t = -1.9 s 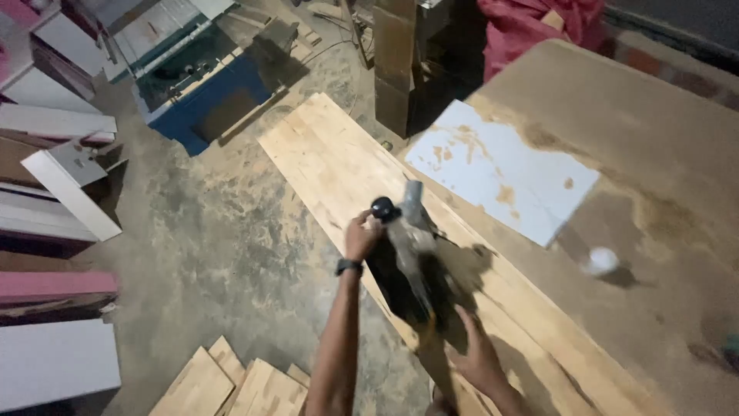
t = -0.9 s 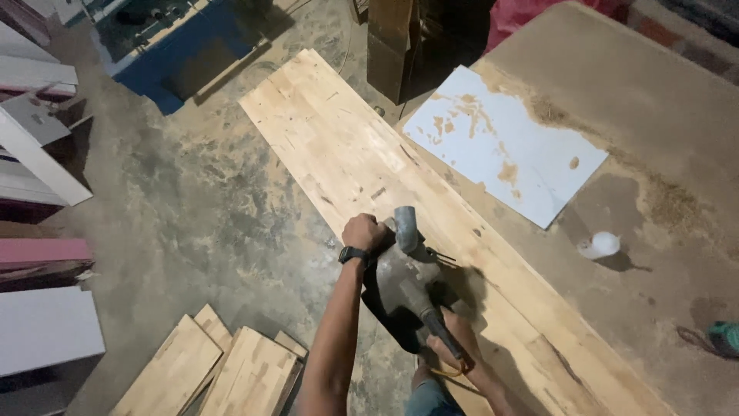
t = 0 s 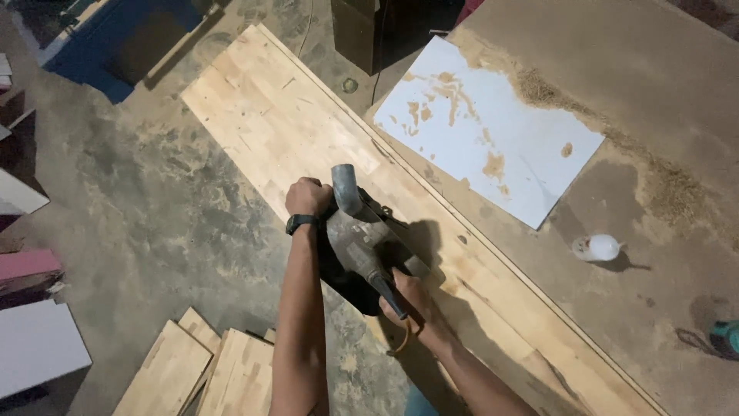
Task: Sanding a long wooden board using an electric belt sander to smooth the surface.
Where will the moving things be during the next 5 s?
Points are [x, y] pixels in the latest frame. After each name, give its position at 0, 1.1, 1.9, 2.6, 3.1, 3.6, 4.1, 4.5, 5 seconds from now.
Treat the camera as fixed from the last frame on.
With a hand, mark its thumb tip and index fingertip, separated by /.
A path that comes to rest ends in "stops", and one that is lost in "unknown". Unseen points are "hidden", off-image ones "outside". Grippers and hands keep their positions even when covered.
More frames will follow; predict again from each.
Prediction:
grey electric belt sander: [364, 245] [397, 168] [500, 262] [440, 208] [383, 151] [370, 139] [405, 174] [386, 184] [348, 200]
left hand: [323, 192]/[327, 195] [353, 115]/[355, 122] [455, 189]/[454, 200] [392, 147]/[389, 153] [338, 99]/[335, 104] [330, 91]/[324, 97] [365, 122]/[362, 130] [343, 132]/[342, 140] [306, 152]/[307, 160]
right hand: [388, 292]/[386, 284] [417, 218]/[421, 216] [528, 323]/[534, 321] [465, 262]/[478, 262] [414, 200]/[421, 193] [401, 186]/[410, 180] [435, 222]/[435, 220] [414, 231]/[416, 222] [381, 243]/[384, 240]

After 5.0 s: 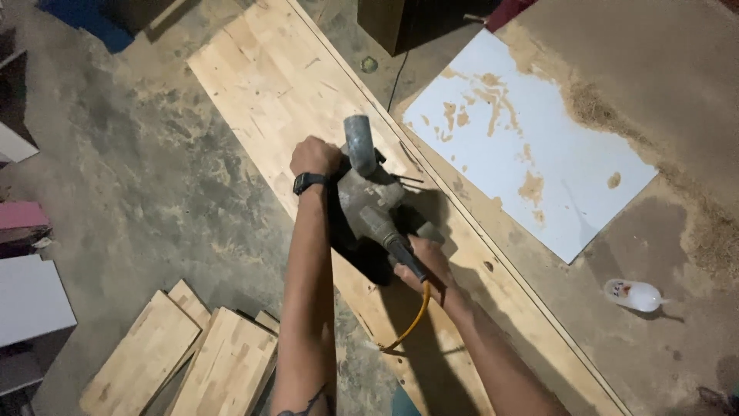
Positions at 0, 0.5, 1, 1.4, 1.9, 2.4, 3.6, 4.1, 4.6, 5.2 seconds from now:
grey electric belt sander: [369, 210] [333, 234] [311, 238] [326, 218] [371, 181] [423, 174] [361, 253] [336, 279] [350, 280] [411, 256]
left hand: [328, 150]/[328, 158] [288, 175]/[293, 187] [259, 184]/[263, 193] [278, 163]/[287, 170] [331, 120]/[333, 130] [390, 103]/[385, 110] [322, 191]/[323, 199] [293, 216]/[299, 228] [302, 221]/[310, 234] [374, 188]/[373, 195]
right hand: [401, 263]/[405, 259] [365, 281]/[368, 257] [344, 279]/[341, 260] [354, 259]/[359, 252] [395, 233]/[397, 232] [433, 237]/[440, 230] [387, 306]/[386, 299] [371, 324]/[371, 299] [378, 332]/[379, 305] [436, 315]/[437, 308]

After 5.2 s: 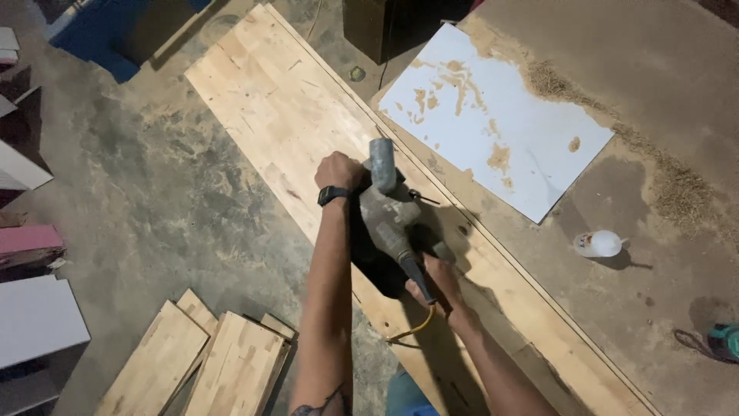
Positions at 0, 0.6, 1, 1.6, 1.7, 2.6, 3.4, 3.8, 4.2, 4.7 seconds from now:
grey electric belt sander: [389, 225] [454, 208] [462, 218] [390, 240] [373, 245] [371, 294] [447, 267] [486, 248] [502, 256] [461, 271]
left hand: [351, 166]/[351, 174] [422, 137]/[416, 144] [432, 149]/[424, 156] [350, 177]/[347, 183] [332, 186]/[331, 193] [329, 233]/[335, 243] [407, 202]/[404, 207] [451, 175]/[445, 179] [469, 180]/[458, 187] [424, 200]/[417, 204]
right hand: [415, 278]/[416, 272] [466, 261]/[474, 266] [477, 278]/[487, 282] [413, 293]/[414, 289] [400, 299]/[400, 289] [405, 343]/[401, 328] [474, 326]/[480, 342] [500, 314]/[510, 321] [517, 324]/[524, 328] [485, 332]/[491, 340]

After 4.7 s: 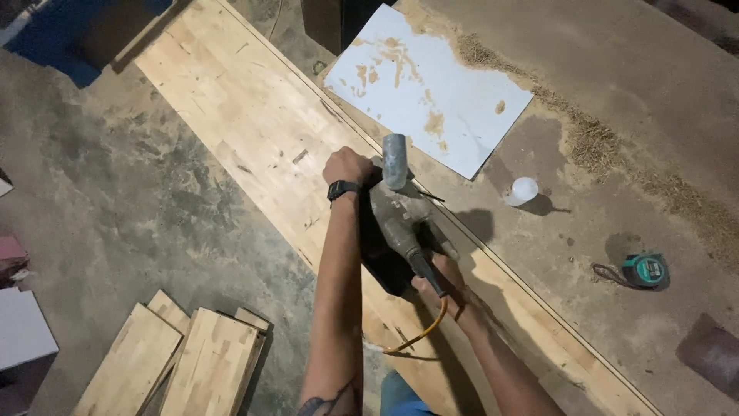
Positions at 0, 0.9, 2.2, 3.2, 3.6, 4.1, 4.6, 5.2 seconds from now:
grey electric belt sander: [398, 223] [333, 272] [408, 247] [428, 242] [384, 272] [355, 301] [382, 337] [436, 392]
left hand: [361, 160]/[357, 166] [291, 217]/[297, 227] [371, 186]/[366, 191] [392, 178]/[389, 184] [348, 211]/[348, 220] [310, 242]/[314, 251] [335, 275]/[337, 286] [385, 328]/[385, 336]
right hand: [421, 276]/[426, 282] [365, 321]/[364, 300] [432, 310]/[434, 299] [451, 301]/[456, 307] [412, 329]/[414, 322] [387, 346]/[386, 322] [409, 398]/[429, 397] outside

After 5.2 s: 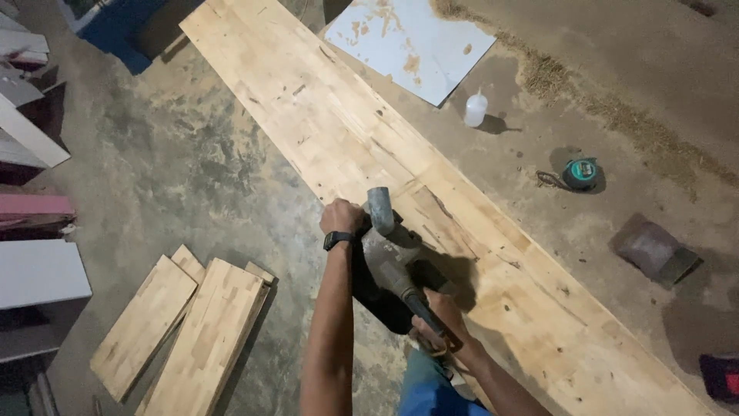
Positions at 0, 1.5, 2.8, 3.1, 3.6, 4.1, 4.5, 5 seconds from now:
grey electric belt sander: [389, 263] [439, 173] [448, 207] [425, 216] [388, 236] [361, 259] [373, 259] [410, 240]
left hand: [351, 209]/[352, 219] [405, 121]/[402, 126] [417, 148]/[411, 154] [393, 159]/[389, 165] [353, 184]/[356, 192] [322, 205]/[327, 212] [332, 205]/[338, 217] [376, 187]/[380, 197]
right hand: [415, 318]/[422, 311] [458, 220]/[465, 223] [469, 263]/[471, 258] [454, 268]/[456, 267] [418, 285]/[416, 278] [389, 300]/[388, 284] [402, 294]/[398, 281] [439, 284]/[440, 287]

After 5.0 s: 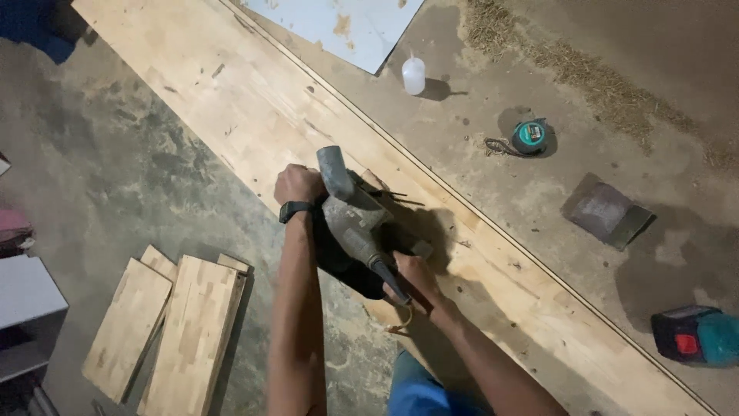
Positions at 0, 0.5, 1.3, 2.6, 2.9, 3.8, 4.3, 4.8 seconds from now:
grey electric belt sander: [354, 229] [408, 202] [438, 190] [319, 224] [317, 233] [404, 317] [322, 248] [382, 299]
left hand: [310, 176]/[316, 186] [365, 141]/[362, 147] [398, 123]/[394, 130] [269, 174]/[279, 181] [264, 183]/[272, 192] outside unknown
right hand: [389, 271]/[392, 273] [436, 258]/[438, 254] [461, 251]/[471, 256] [346, 267]/[345, 260] [346, 278]/[348, 260] [450, 366]/[455, 362] [362, 279]/[363, 277] [423, 344]/[429, 337]

